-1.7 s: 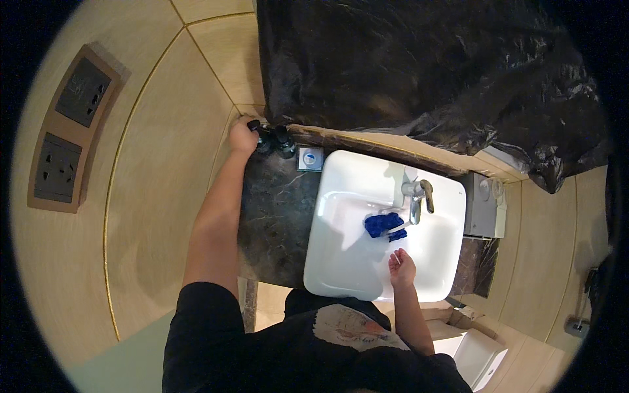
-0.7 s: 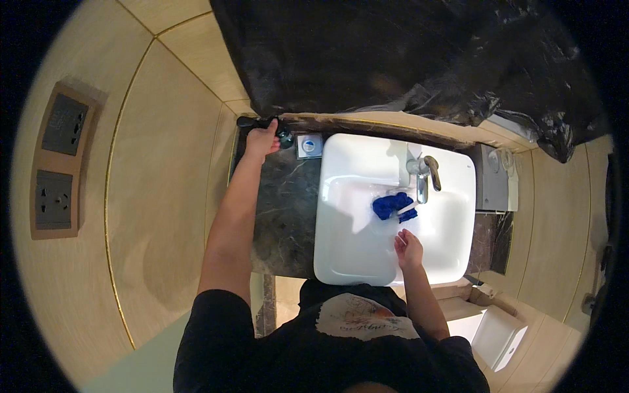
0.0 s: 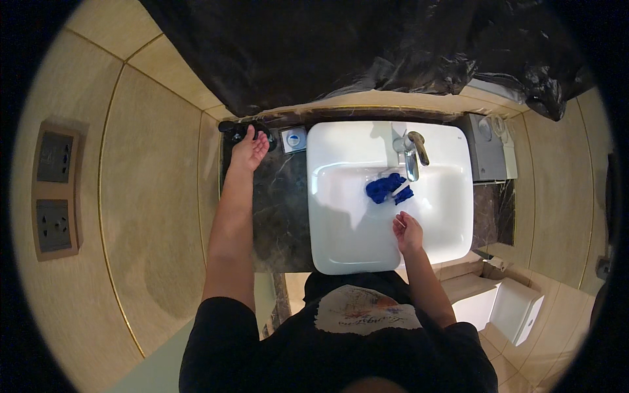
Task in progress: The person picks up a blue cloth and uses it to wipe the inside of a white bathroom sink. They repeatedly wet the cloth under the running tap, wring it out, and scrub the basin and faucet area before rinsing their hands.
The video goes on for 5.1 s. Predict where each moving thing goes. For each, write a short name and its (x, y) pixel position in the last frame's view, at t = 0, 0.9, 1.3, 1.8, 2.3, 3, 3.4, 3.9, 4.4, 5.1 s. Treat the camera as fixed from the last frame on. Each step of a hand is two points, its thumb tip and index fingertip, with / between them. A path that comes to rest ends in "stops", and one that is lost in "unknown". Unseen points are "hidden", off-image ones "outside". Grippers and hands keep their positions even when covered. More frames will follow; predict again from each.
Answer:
blue cloth: (387, 188) (387, 188) (380, 189) (396, 208) (383, 217) (371, 209) (370, 213) (370, 211) (371, 209) (369, 199)
left hand: (251, 126)/(260, 134) (251, 127)/(264, 143) (321, 184)/(351, 186) (366, 198)/(382, 192) (368, 188)/(375, 191) (359, 201)/(371, 199) (352, 204)/(364, 202) (352, 184)/(366, 191) (358, 186)/(374, 194) (352, 180)/(363, 189)
right hand: (406, 216)/(401, 213) (406, 214)/(402, 211) (391, 190)/(399, 183) (390, 209)/(391, 200) (392, 224)/(386, 212) (371, 191)/(378, 196) (372, 186)/(377, 195) (371, 191)/(381, 197) (379, 183)/(375, 191) (363, 202)/(370, 201)

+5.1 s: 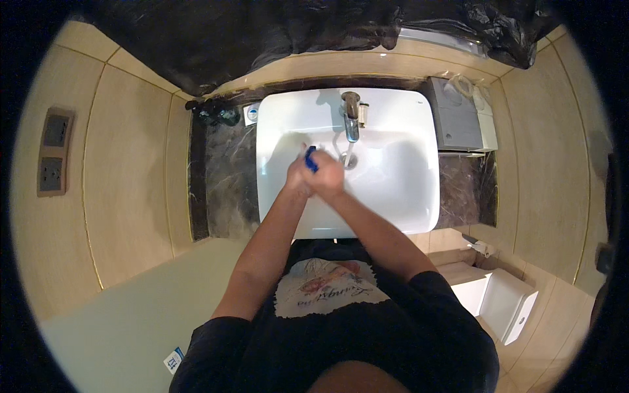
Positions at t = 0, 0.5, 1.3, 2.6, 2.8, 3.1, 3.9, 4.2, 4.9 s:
blue cloth: (312, 161) (319, 170) (314, 170) (311, 167) (312, 169) (301, 170) (312, 175) (299, 167) (313, 176)
right hand: (300, 162)/(311, 163) (326, 147)/(326, 142) (309, 144)/(311, 147) (325, 145)/(332, 141) (324, 149)/(326, 146) (298, 165)/(304, 163) (308, 159)/(315, 158) (289, 173)/(300, 177) (315, 159)/(306, 164)

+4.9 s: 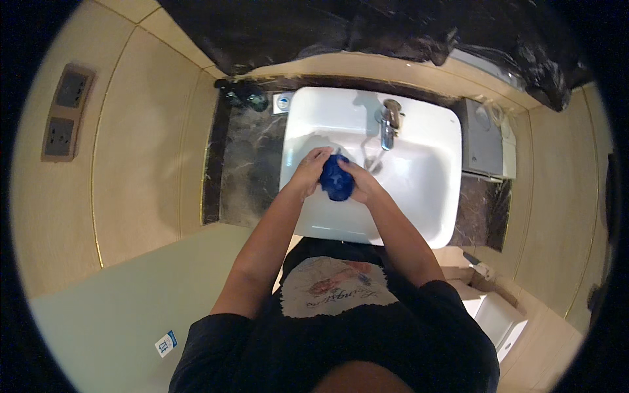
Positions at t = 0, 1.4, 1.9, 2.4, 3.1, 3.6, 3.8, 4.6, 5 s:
blue cloth: (336, 177) (339, 178) (362, 174) (353, 178) (352, 195) (350, 170) (347, 167) (355, 190) (353, 176)
left hand: (329, 150)/(332, 151) (238, 90)/(248, 107) (366, 205)/(365, 181) (346, 162)/(356, 167) (349, 167)/(358, 173) (340, 158)/(350, 166) (352, 157)/(367, 165) (355, 161)/(361, 164) (356, 175)/(359, 171)
right hand: (341, 160)/(330, 163) (351, 167)/(339, 165) (375, 169)/(361, 165) (348, 182)/(353, 178) (350, 167)/(352, 165) (329, 187)/(337, 194) (356, 159)/(359, 170) (355, 181)/(360, 179) (354, 181)/(356, 183)

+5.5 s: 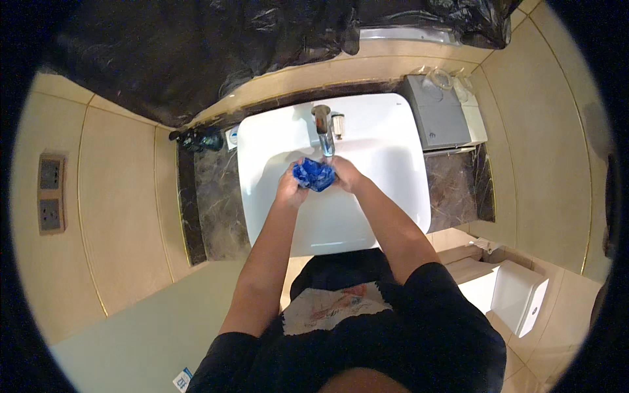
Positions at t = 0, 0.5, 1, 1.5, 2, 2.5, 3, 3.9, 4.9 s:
blue cloth: (313, 174) (331, 173) (321, 170) (328, 173) (328, 186) (323, 178) (319, 180) (327, 169) (319, 172)
left hand: (297, 159)/(303, 158) (324, 162)/(332, 164) (329, 165)/(330, 168) (320, 158)/(326, 164) (325, 161)/(334, 164) (313, 154)/(323, 160) (321, 162)/(328, 169) (304, 171)/(304, 168) (306, 166)/(315, 173)
right hand: (325, 159)/(322, 161) (318, 185)/(324, 189) (322, 173)/(324, 178) (334, 157)/(335, 156) (334, 157)/(336, 164) (328, 166)/(326, 169) (299, 195)/(307, 190) (348, 164)/(357, 157) (324, 172)/(335, 164)

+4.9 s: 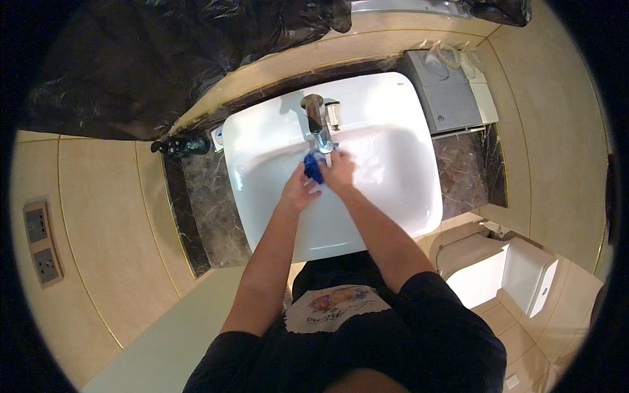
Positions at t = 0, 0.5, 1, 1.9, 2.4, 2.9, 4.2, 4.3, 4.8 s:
blue cloth: (314, 166) (317, 180) (309, 177) (302, 172) (324, 174) (308, 176) (326, 180) (325, 168) (304, 174)
left hand: (299, 162)/(309, 167) (310, 163)/(320, 165) (302, 162)/(315, 164) (299, 158)/(316, 166) (306, 158)/(316, 163) (299, 157)/(316, 160) (312, 155)/(323, 160) (303, 159)/(312, 166) (293, 159)/(308, 165)
right hand: (320, 165)/(330, 154) (325, 157)/(331, 161) (308, 171)/(314, 167) (303, 171)/(305, 172) (339, 148)/(346, 145) (300, 174)/(306, 168) (332, 156)/(340, 154) (342, 147)/(354, 139) (295, 181)/(300, 180)

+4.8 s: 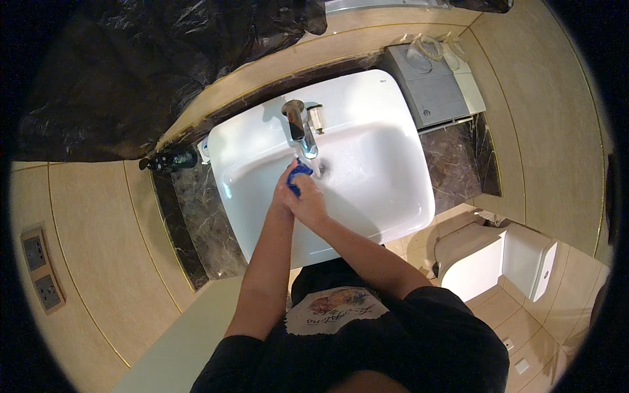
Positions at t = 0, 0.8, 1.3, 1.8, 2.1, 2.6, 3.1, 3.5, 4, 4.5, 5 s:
blue cloth: (297, 177) (299, 172) (316, 166) (301, 182) (305, 175) (308, 170) (296, 175) (321, 162) (294, 180) (315, 169) (292, 191)
left hand: (285, 162)/(301, 168) (290, 157)/(304, 170) (290, 168)/(291, 171) (292, 161)/(307, 168) (305, 163)/(313, 168) (293, 158)/(303, 166) (301, 162)/(313, 164) (296, 177)/(289, 168) (290, 158)/(307, 162) (285, 165)/(289, 167) (294, 163)/(307, 170)
right hand: (288, 185)/(294, 184) (285, 184)/(289, 183) (339, 149)/(349, 140) (289, 185)/(299, 184) (308, 167)/(313, 171) (316, 160)/(328, 150) (296, 175)/(303, 173) (347, 147)/(352, 141) (284, 189)/(293, 180) (340, 151)/(352, 139) (285, 193)/(293, 188)

